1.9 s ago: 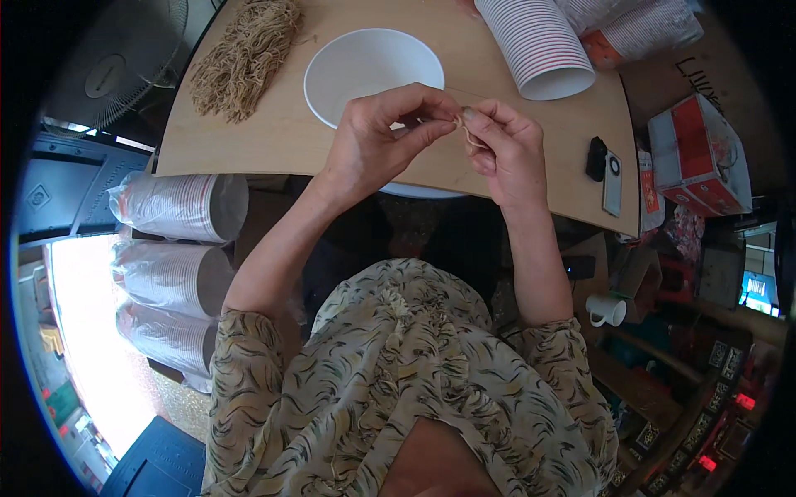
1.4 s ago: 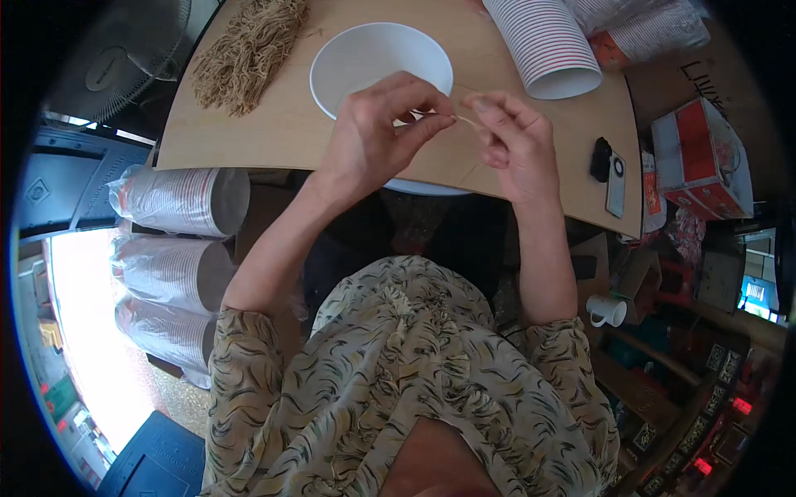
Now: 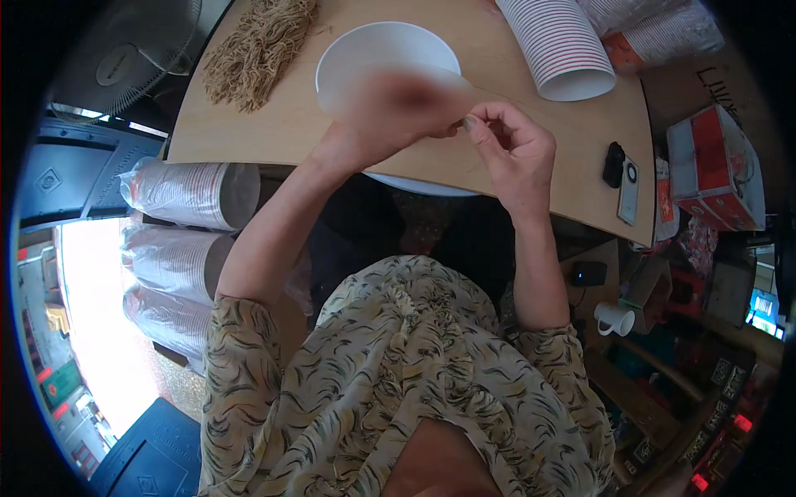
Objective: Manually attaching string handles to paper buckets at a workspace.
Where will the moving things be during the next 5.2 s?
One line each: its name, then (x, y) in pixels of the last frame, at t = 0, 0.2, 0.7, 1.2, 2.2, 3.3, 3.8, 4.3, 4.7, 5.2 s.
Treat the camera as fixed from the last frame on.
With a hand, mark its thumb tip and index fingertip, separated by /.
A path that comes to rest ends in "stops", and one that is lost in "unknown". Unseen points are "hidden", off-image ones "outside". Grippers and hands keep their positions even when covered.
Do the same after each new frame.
orange paper bucket with white inside: (387, 67) (387, 67) (387, 67) (387, 67) (387, 67) (387, 67) (387, 89) (387, 84) (395, 82) (401, 75)
piece of tan string: (466, 122) (466, 120) (471, 125) (458, 126) (459, 130) (468, 123) (484, 188) (525, 168) (528, 154) (518, 87)
left hand: (454, 117)/(454, 111) (457, 124)/(457, 110) (456, 122)/(460, 113) (451, 131)/(453, 123) (451, 135)/(451, 126) (443, 132)/(463, 95) (440, 172)/(458, 159) (417, 146)/(425, 136) (331, 135)/(345, 97) (417, 138)/(431, 93)
right hand: (467, 122)/(469, 119) (472, 118)/(468, 117) (491, 109)/(476, 106) (466, 122)/(459, 120) (477, 118)/(461, 120) (495, 112)/(482, 117) (506, 190)/(507, 191) (623, 215)/(604, 213) (620, 191)/(603, 183) (571, 135)/(552, 125)

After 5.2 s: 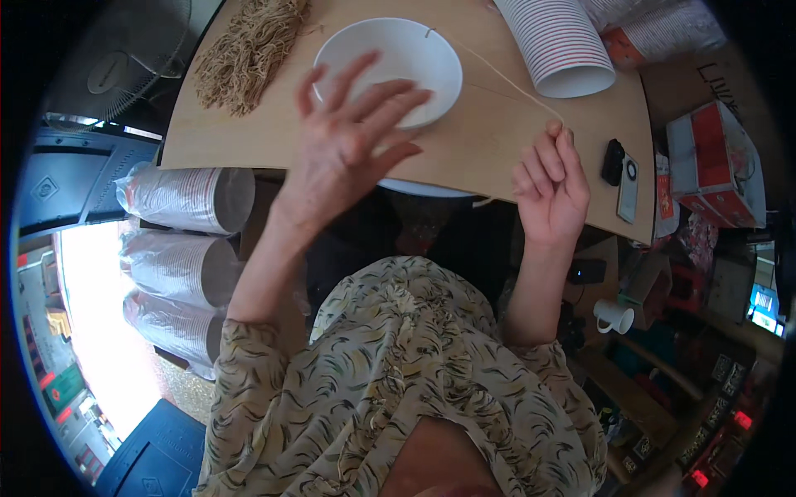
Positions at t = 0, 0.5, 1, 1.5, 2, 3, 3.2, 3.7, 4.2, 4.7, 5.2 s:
orange paper bucket with white inside: (388, 75) (391, 67) (391, 67) (391, 67) (391, 67) (379, 69) (379, 69) (387, 72) (393, 77) (414, 93) (406, 86)
piece of tan string: (512, 84) (509, 71) (432, 186) (432, 179) (437, 158) (402, 96) (404, 95) (411, 103) (430, 130) (461, 110) (422, 83)
left hand: (407, 140)/(419, 93) (474, 179)/(473, 161) (417, 201)/(417, 192) (420, 189)/(415, 179) (411, 193)/(412, 186) (372, 94)/(373, 83) (376, 97)/(378, 85) (393, 111)/(397, 100) (403, 127)/(406, 119) (410, 146)/(407, 138) (397, 102)/(400, 104)
right hand: (568, 134)/(549, 124) (548, 103)/(538, 97) (480, 148)/(483, 121) (429, 184)/(432, 175) (438, 191)/(441, 189) (408, 109)/(417, 108) (408, 109)/(417, 108) (413, 113)/(423, 113) (431, 132)/(436, 123) (455, 72)/(459, 61) (434, 104)/(438, 89)

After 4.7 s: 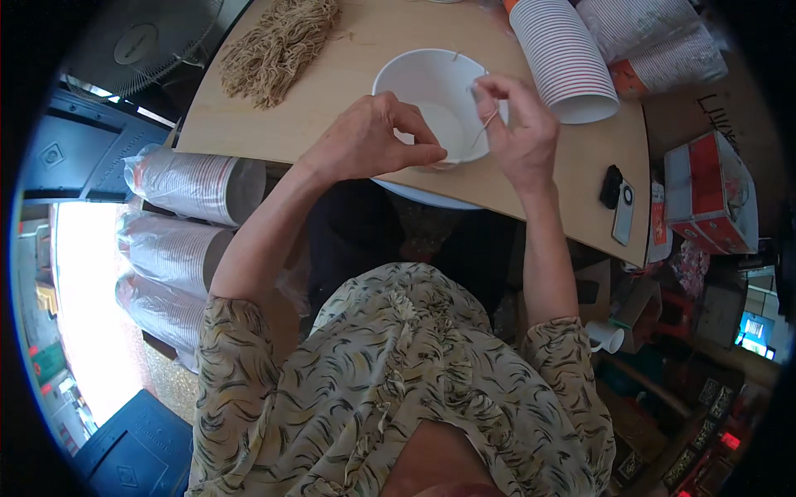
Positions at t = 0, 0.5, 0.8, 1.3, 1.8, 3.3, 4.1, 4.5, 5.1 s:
orange paper bucket with white inside: (440, 107) (435, 100) (411, 71) (414, 98) (418, 99) (430, 126) stops
piece of tan string: (484, 127) (453, 99) (434, 65) (413, 109) (424, 108) (436, 101) (440, 109) stops
left hand: (434, 154)/(431, 147) (430, 112)/(430, 115) (432, 99)/(439, 116) (420, 101)/(434, 129) (430, 104)/(441, 134) (419, 94)/(434, 114) (420, 112)/(427, 112) (424, 123)/(430, 113) (419, 118)/(428, 103)
right hand: (483, 92)/(487, 83) (461, 119)/(466, 105) (441, 117)/(426, 95) (470, 103)/(458, 90) (445, 130)/(449, 111) (473, 92)/(466, 92) (469, 107)/(459, 104) (457, 102)/(446, 105) (443, 110)/(437, 116)

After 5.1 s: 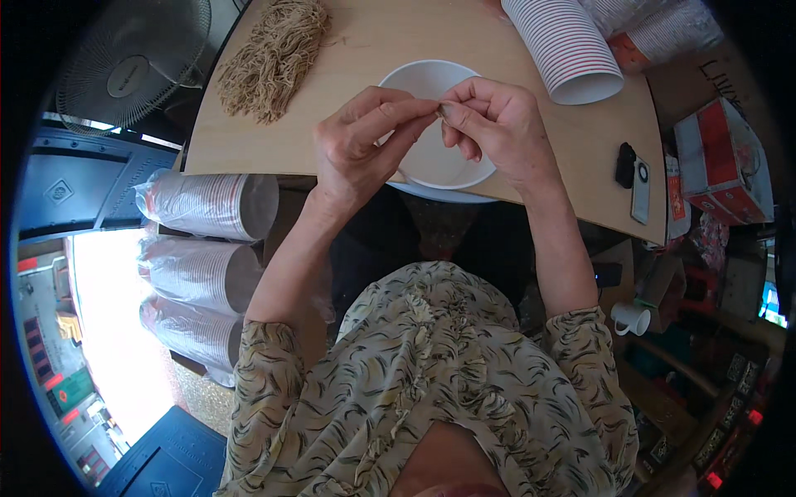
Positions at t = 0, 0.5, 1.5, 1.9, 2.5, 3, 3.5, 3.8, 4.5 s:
left hand: (422, 119)/(429, 103) (418, 109)/(422, 105) (424, 116)/(428, 110) (431, 117)/(435, 110) (438, 125)/(438, 113) (443, 133)/(444, 118) (445, 128)/(445, 119) (443, 126)/(443, 117) (438, 121)/(443, 120)
right hand: (446, 108)/(440, 114) (458, 99)/(445, 88) (447, 123)/(450, 116) (454, 121)/(455, 114) (455, 125)/(455, 119) (463, 118)/(457, 113) (463, 115)/(457, 118) (464, 116)/(455, 117) (460, 121)/(455, 109)

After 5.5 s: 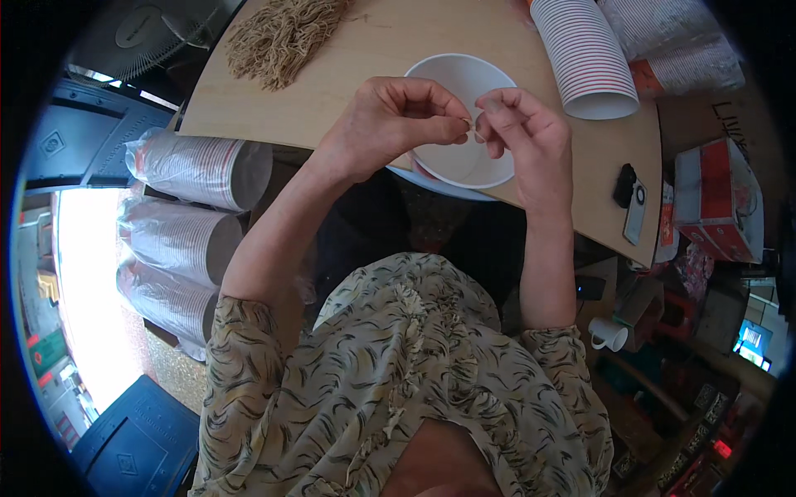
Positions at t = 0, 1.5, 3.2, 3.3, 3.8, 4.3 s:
orange paper bucket with white inside: (463, 122) (459, 138) stops
left hand: (460, 128)/(463, 119) (456, 136)/(456, 127) stops
right hand: (484, 107)/(476, 106) (480, 125)/(471, 118) (473, 134)/(470, 128) (472, 138)/(470, 131) (479, 133)/(475, 130) (476, 131)/(471, 132)

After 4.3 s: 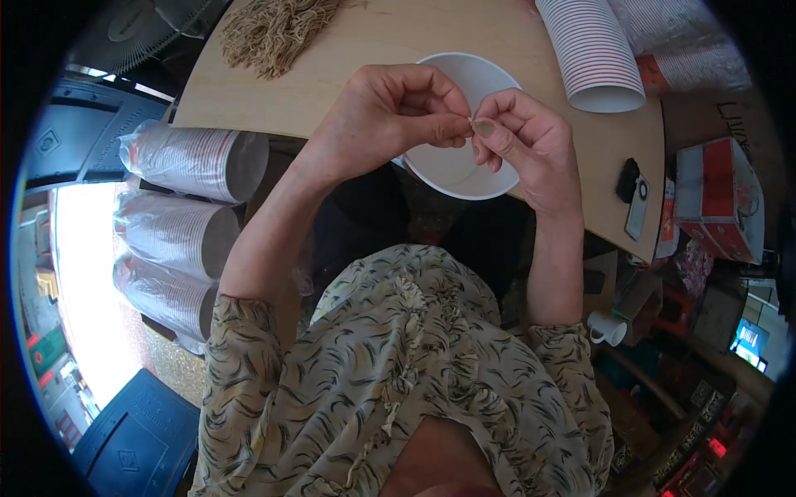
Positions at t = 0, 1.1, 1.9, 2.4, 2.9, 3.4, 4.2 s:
orange paper bucket with white inside: (463, 127) (460, 130) (466, 132) (473, 121) (483, 124) (467, 138) (571, 60)
piece of tan string: (471, 122) (473, 116) (480, 110) (488, 120) (548, 113) (493, 233) (426, 32)
left hand: (458, 128)/(462, 115) (460, 122)/(463, 110) (457, 116)/(475, 81) (468, 123)/(476, 111) (416, 101)/(419, 87) (448, 76)/(453, 59) outside
right hand: (482, 121)/(477, 123) (487, 111)/(474, 106) (506, 100)/(496, 96) (494, 127)/(498, 123) (619, 144)/(615, 129) (586, 252)/(574, 194) (658, 101)/(631, 68)

